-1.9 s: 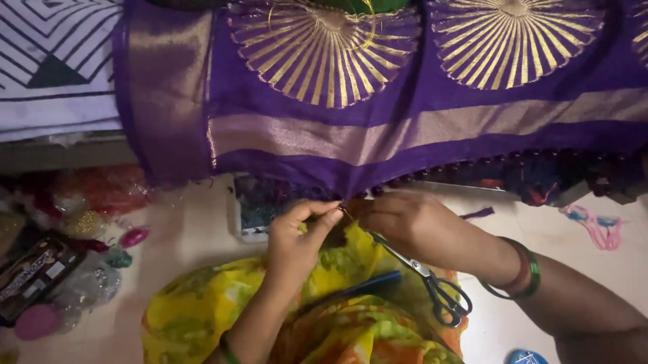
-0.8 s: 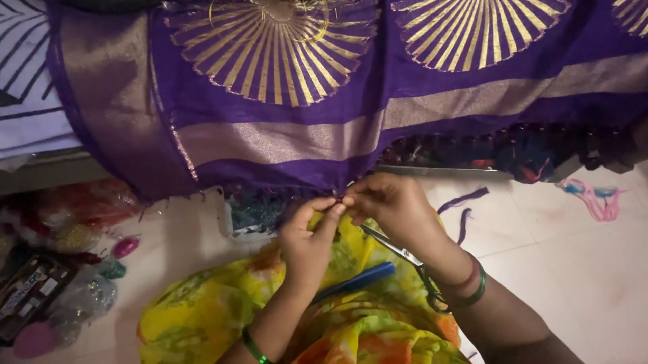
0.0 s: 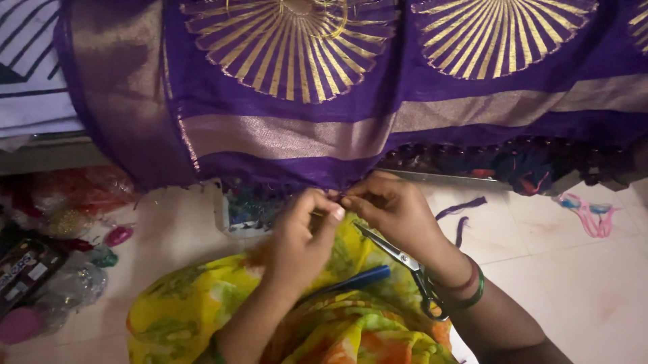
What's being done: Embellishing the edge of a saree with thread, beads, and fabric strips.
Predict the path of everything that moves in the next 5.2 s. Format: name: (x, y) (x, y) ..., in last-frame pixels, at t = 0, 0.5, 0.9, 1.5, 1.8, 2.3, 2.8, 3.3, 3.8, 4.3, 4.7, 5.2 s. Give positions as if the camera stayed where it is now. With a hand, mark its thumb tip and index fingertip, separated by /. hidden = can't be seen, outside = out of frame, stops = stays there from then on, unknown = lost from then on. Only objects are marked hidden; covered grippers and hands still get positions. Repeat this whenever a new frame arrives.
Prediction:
purple thread bundle: hidden hidden hidden hidden hidden (339, 215) (339, 230) (340, 220) (343, 234) (328, 231) hidden hidden
left hand: (338, 210)/(331, 208) (342, 220)/(343, 217) (337, 215)/(336, 213) (342, 215)/(342, 211) (342, 231)/(344, 224) (347, 234)/(344, 221) (323, 223)/(325, 214) (332, 228)/(330, 222) (328, 212)/(322, 214) (325, 209)/(324, 211) (344, 217)/(344, 210) (323, 218)/(324, 215)
right hand: (348, 203)/(346, 198) (363, 220)/(355, 211) (353, 216)/(344, 199) (362, 213)/(361, 201) (367, 194)/(362, 191) (355, 220)/(355, 214) (356, 224)/(355, 221) (359, 222)/(355, 215) (373, 221)/(370, 221) (370, 215)/(366, 210) (366, 206)/(357, 196) (342, 216)/(336, 206)

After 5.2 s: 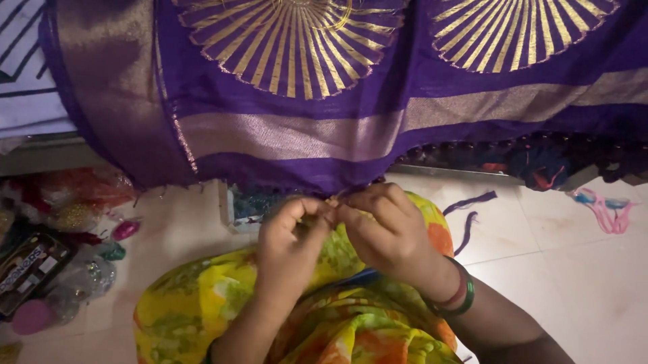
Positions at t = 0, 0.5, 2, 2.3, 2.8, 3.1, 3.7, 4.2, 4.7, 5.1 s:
black-handled scissors: hidden hidden (421, 268) (429, 271) (444, 288) (430, 278) (419, 259) (474, 241) (445, 218) (417, 199)
purple thread bundle: hidden hidden hidden hidden hidden (340, 217) (337, 209) (335, 202) (336, 204) (328, 223)
purple and gold saree: (351, 98) (354, 100) (356, 93) (356, 93) (346, 91) (341, 88) (345, 82) (352, 79) stops
thin gold thread: hidden hidden (324, 227) (333, 222) (329, 205) (327, 195) (324, 202) (298, 272) hidden hidden
left hand: (329, 217)/(330, 214) (349, 226)/(345, 224) (320, 218)/(317, 214) (327, 210)/(322, 208) (327, 197)/(322, 198) (318, 205)/(314, 206) (317, 204)/(318, 204) (345, 179)/(348, 176) (336, 184)/(339, 180) (339, 186)/(349, 186)
right hand: (348, 215)/(342, 206) (370, 230)/(367, 217) (420, 304)/(415, 287) (444, 333)/(441, 305) (457, 326)/(457, 298) (454, 316)/(453, 312) (454, 300)/(453, 297) (482, 296)/(487, 257) (455, 264)/(464, 222) (436, 248)/(434, 191)

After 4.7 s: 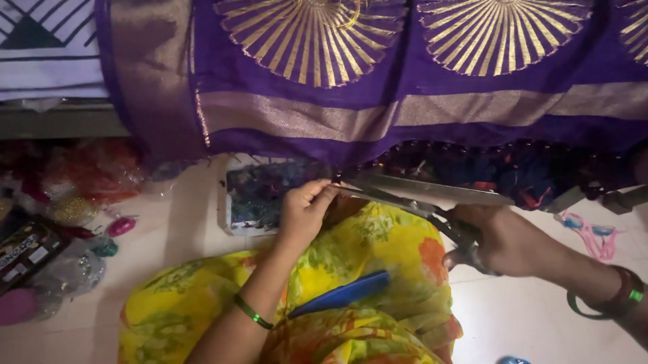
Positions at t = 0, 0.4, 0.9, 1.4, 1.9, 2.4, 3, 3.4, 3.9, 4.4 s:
black-handled scissors: (433, 216) (405, 197) (400, 210) (408, 266) (401, 270) (391, 277) stops
blue comb: (341, 293) (341, 293) (341, 293) (341, 293) (341, 293) (341, 293) (341, 293) (341, 293) (334, 294) (406, 189)
purple thread bundle: (332, 207) (324, 226) (314, 247) (305, 268) (299, 277) (310, 211) (398, 218) (356, 240) (238, 219) (164, 253)
purple and gold saree: (352, 83) (352, 82) (348, 101) stops
left hand: (333, 188)/(336, 184) (336, 189)/(345, 189) (336, 193)/(342, 194) (309, 304)/(317, 309) (296, 315)/(305, 314) (249, 213)/(249, 198) (276, 248)/(277, 246) (351, 228)/(356, 221) (198, 202)/(207, 198) (135, 228)/(139, 221)
right hand: (443, 265)/(452, 227) (425, 249)/(424, 197) (418, 254)/(433, 231) (436, 296)/(436, 283) (318, 244)/(297, 240) (358, 184)/(358, 176) (424, 198)/(428, 189) (360, 231)/(361, 221) (345, 288)/(336, 273) (424, 219)/(432, 218)

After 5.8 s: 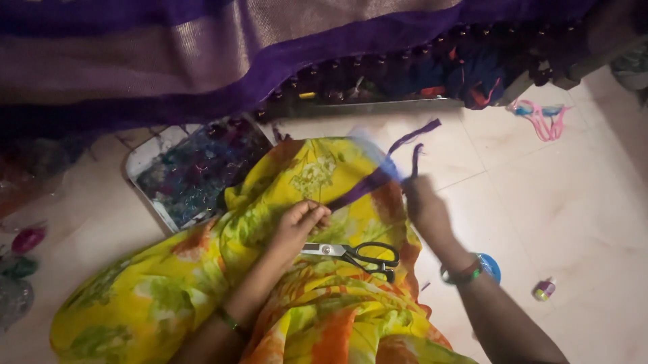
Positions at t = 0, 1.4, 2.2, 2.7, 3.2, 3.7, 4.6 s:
blue comb: (380, 159) (356, 210) (368, 211) (339, 220) (259, 233) stops
purple thread bundle: (359, 189) (352, 204) (333, 213) (136, 221) (256, 183) (389, 140) (264, 202)
left hand: (321, 211)/(326, 214) (306, 236)/(310, 240) (276, 246)/(282, 246) (200, 231)/(197, 222) (295, 227)/(294, 216) (249, 179)/(243, 164) (263, 186)/(265, 182)
right hand: (409, 191)/(408, 183) (411, 224)/(405, 208) (411, 238)/(408, 221) (383, 220)/(378, 201) (304, 194)/(292, 189) (495, 92)/(492, 85) (290, 169)/(271, 159)

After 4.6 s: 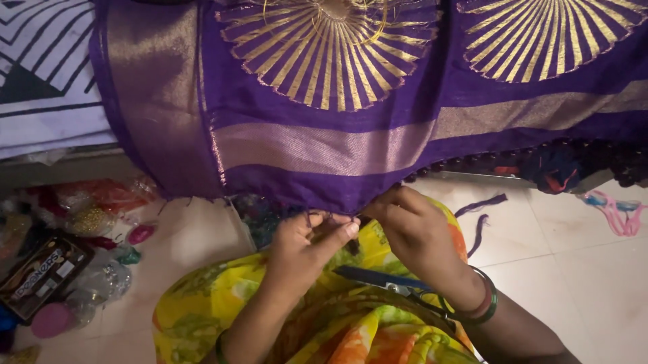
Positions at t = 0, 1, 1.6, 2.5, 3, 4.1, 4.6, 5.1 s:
purple thread bundle: (353, 243) hidden hidden hidden (372, 256) (430, 207) hidden hidden
left hand: (351, 227)/(352, 223) (352, 228)/(352, 229) (351, 232)/(350, 230) (352, 234)/(351, 236) (338, 231)/(329, 224) (360, 208)/(374, 217) (353, 206)/(370, 214) (351, 211)/(363, 219)
right hand: (379, 217)/(368, 207) (378, 214)/(369, 203) (367, 233)/(364, 220) (404, 220)/(389, 216) (430, 323)/(438, 293) (566, 189)/(570, 186) unknown

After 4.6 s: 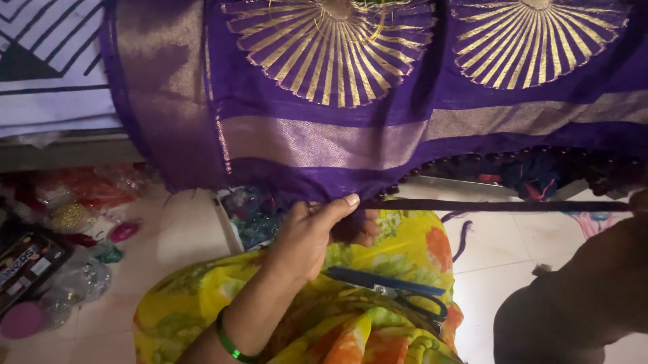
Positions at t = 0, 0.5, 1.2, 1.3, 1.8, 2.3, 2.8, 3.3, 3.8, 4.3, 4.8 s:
blue comb: (385, 282) (385, 282) (385, 282) (385, 282) (385, 282) (385, 282) (396, 289) (399, 249) (410, 199) (395, 239) (358, 274)
purple thread bundle: hidden hidden (389, 255) (360, 254) (346, 224) (349, 217) (351, 216) (334, 220) (333, 221) (331, 222) (343, 212)
left hand: (351, 200)/(366, 208) (348, 204)/(359, 213) (338, 215)/(341, 207) (339, 213)/(343, 205) (340, 222)/(346, 214) (344, 204)/(351, 205) (351, 201)/(359, 206) (347, 199)/(349, 200) (343, 194)/(342, 200) (343, 197)/(345, 200) (344, 223)/(337, 216)

